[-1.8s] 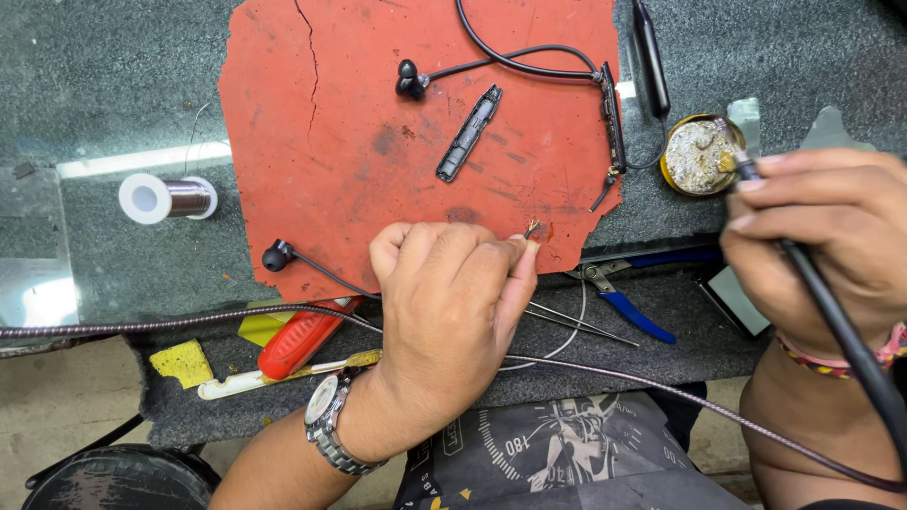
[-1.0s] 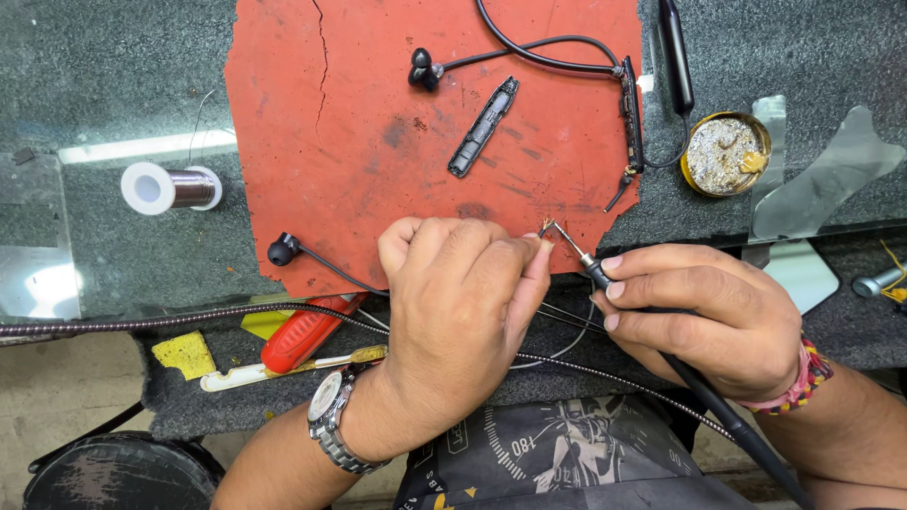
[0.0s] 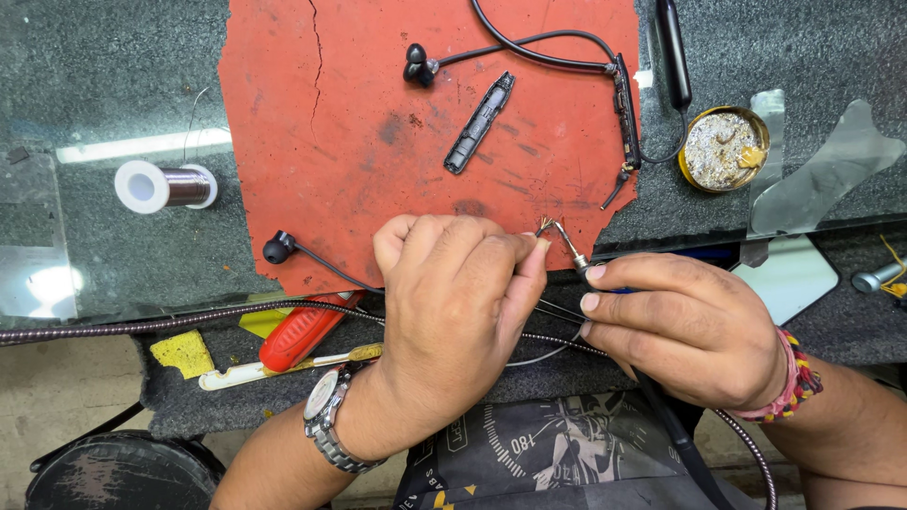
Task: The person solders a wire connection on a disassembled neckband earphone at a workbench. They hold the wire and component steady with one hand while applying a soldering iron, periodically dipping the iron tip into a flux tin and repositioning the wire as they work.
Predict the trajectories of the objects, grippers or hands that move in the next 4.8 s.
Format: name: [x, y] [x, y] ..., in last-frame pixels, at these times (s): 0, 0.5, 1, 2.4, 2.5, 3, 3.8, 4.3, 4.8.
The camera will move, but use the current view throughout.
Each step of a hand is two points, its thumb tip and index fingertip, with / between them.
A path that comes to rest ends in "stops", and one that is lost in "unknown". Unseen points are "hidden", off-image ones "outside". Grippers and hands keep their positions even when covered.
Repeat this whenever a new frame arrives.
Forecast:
black soldering iron: [642, 375] [674, 389] [677, 400] [792, 420] [783, 414] [754, 424] outside outside outside
black earbud with stripped wire: [367, 288] [405, 300] [410, 314] [450, 390] [448, 390] [441, 390] [489, 395] [489, 400] [483, 393]
left hand: [542, 257]/[527, 252] [577, 271]/[564, 267] [577, 286]/[566, 282] [644, 361]/[635, 356] [643, 365]/[634, 357] [640, 364]/[630, 359] [684, 364]/[676, 357] [684, 369]/[676, 362] [677, 359]/[667, 345]
right hand: [598, 340]/[594, 322] [625, 361]/[625, 336] [624, 367]/[625, 350] [694, 363]/[744, 359] [682, 356]/[732, 352] [662, 363]/[701, 373] outside outside outside

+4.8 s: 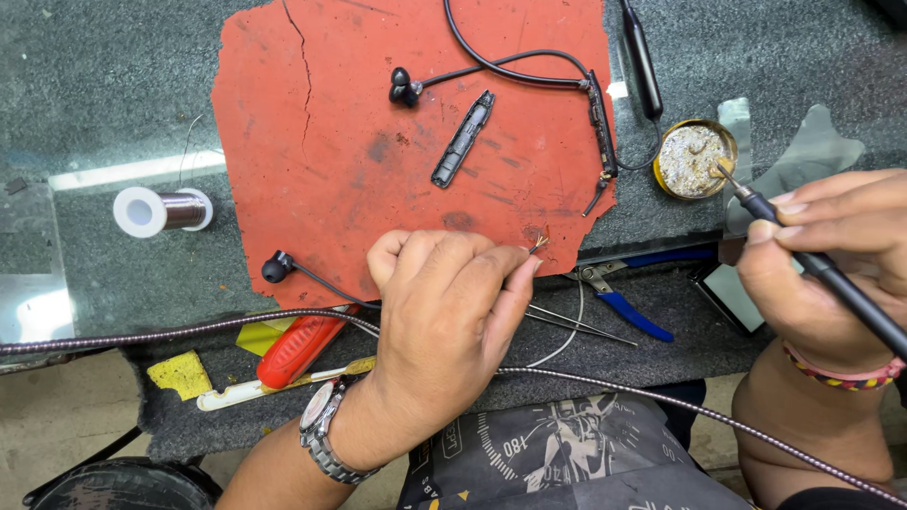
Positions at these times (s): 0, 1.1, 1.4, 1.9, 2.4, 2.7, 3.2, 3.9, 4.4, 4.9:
black soldering iron: [819, 265] [629, 328] [616, 337] [615, 369] [621, 377] [622, 377] [625, 373] [623, 374] [623, 373] [635, 372]
black earbud with stripped wire: [363, 303] [347, 289] [348, 288] [356, 297] [356, 301] [358, 300] [356, 295] stops
left hand: [530, 273]/[517, 258] [510, 248]/[497, 230] [511, 249]/[497, 231] [517, 248]/[505, 240] [521, 252]/[509, 247] [524, 252]/[509, 243] stops
right hand: [753, 228]/[793, 240] [569, 296]/[584, 294] [556, 297]/[571, 296] [565, 324]/[571, 314] [572, 333]/[577, 320] [571, 328]/[580, 319] [570, 323]/[583, 320] [567, 320]/[580, 317] [567, 318]/[577, 318] [574, 313]/[589, 317]

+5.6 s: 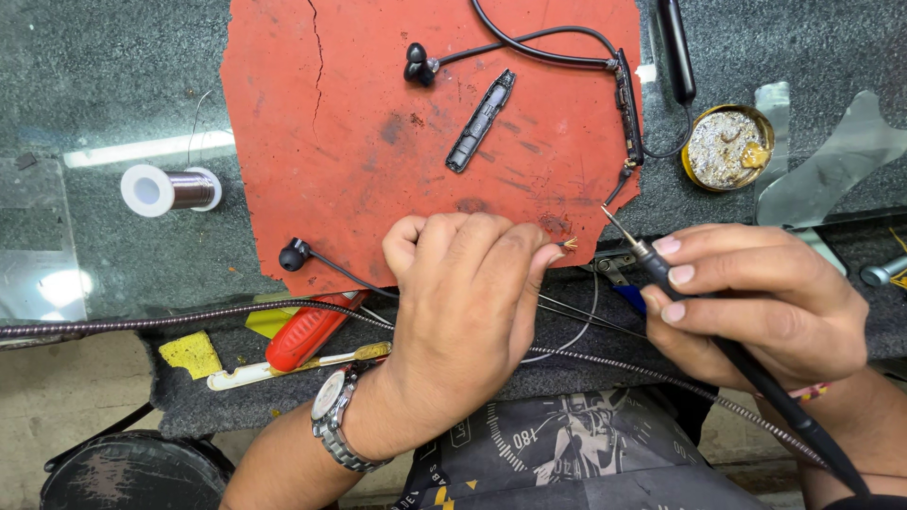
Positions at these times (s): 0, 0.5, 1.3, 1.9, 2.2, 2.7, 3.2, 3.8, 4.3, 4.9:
black soldering iron: [730, 348] [740, 322] [822, 281] [816, 268] [803, 269] [787, 277] [761, 288] [743, 301] [731, 305] [731, 338]
round yellow flux tin: [727, 147] [727, 147] [727, 147] [727, 147] [727, 147] [724, 157] [696, 170] [693, 175] [675, 183] [675, 183]
black neckband earphone: [625, 85] [625, 85] [625, 85] [625, 85] [625, 85] [625, 85] [611, 89] [608, 90] [598, 94] [598, 94]
right hand: [643, 299]/[674, 303] [663, 271]/[687, 280] [759, 230]/[791, 241] [755, 209]/[784, 225] [744, 203]/[765, 219] [732, 209]/[752, 219] [705, 226]/[721, 231] [693, 239]/[708, 247] [679, 239]/[697, 251] [652, 289]/[681, 303]

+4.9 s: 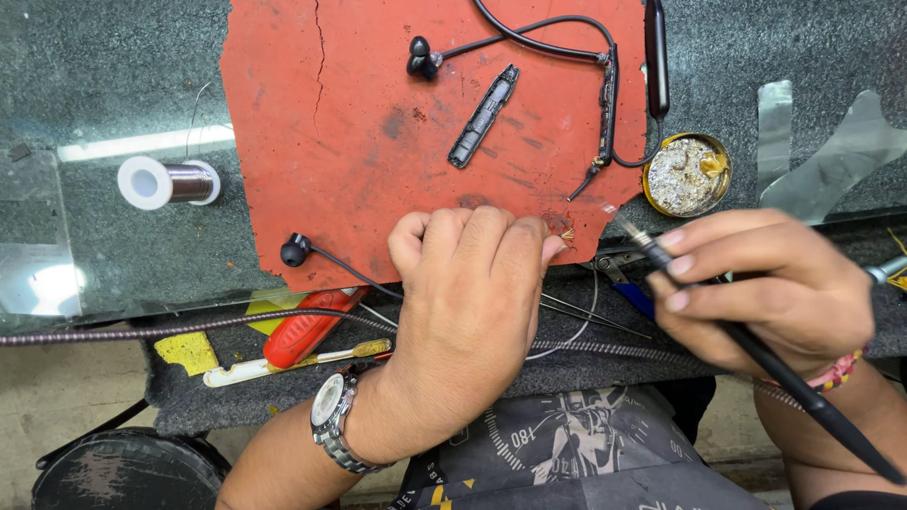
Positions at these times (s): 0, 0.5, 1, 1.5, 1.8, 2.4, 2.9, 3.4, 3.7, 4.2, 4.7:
black soldering iron: [737, 331] [703, 331] [702, 336] [701, 339] [699, 336] [699, 336] [733, 309] [681, 316] [665, 321] [686, 312] [683, 312]
right hand: [657, 282]/[687, 295] [628, 298]/[647, 305] [628, 303]/[645, 310] [628, 309]/[643, 312] [628, 304]/[642, 307] [627, 305]/[644, 308] [673, 285]/[725, 278] [608, 290]/[633, 274] [596, 299]/[615, 282] [611, 280]/[641, 272] [607, 278]/[633, 265]

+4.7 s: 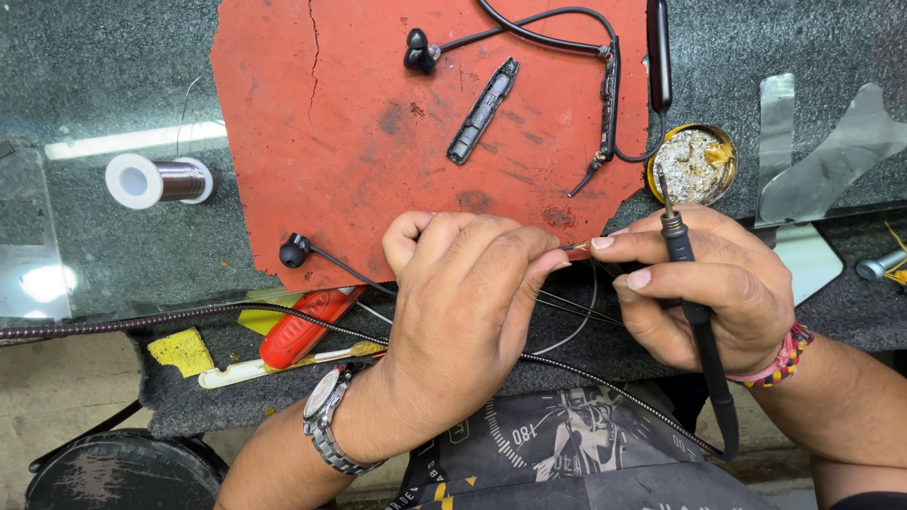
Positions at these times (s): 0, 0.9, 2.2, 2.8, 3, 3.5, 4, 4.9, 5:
black soldering iron: [697, 315] [690, 308] [697, 305] [690, 316] [704, 307] [697, 307] [684, 312] [840, 263] [837, 259]
left hand: [554, 264]/[550, 247] [554, 269]/[552, 249] [555, 271]/[557, 246] [550, 289]/[569, 259] [554, 288]/[570, 261] [550, 289]/[564, 262] [547, 288]/[564, 261] [551, 268]/[547, 245] [552, 266]/[548, 243]
right hand: [617, 278]/[645, 266] [609, 272]/[644, 262] [607, 273]/[651, 267] [600, 278]/[641, 271] [615, 272]/[663, 263] [611, 275]/[657, 266] [603, 279]/[643, 271] [791, 267]/[793, 190] [793, 230]/[819, 179]

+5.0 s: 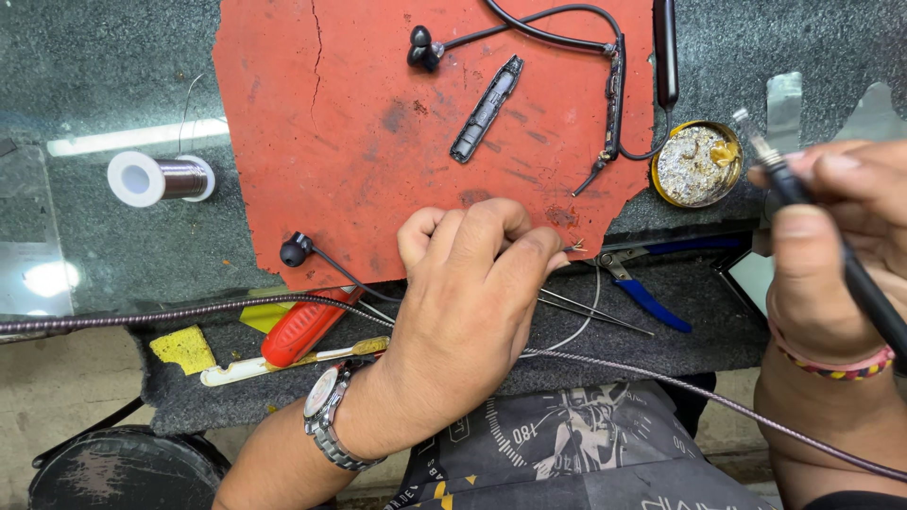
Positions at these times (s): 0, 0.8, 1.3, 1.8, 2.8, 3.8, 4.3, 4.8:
black soldering iron: [848, 262] [811, 268] [779, 286] [782, 285] [788, 282] [749, 289] [734, 307] [733, 315]
left hand: [559, 269]/[555, 246] [556, 260]/[553, 233] [552, 260]/[549, 233] [553, 260]/[550, 233] [558, 246]/[553, 224] [520, 253]/[545, 214] [519, 255]/[542, 214] [517, 261]/[541, 218]
right hand: [804, 233]/[830, 181] [741, 214]/[777, 217] [709, 225]/[732, 231] unknown

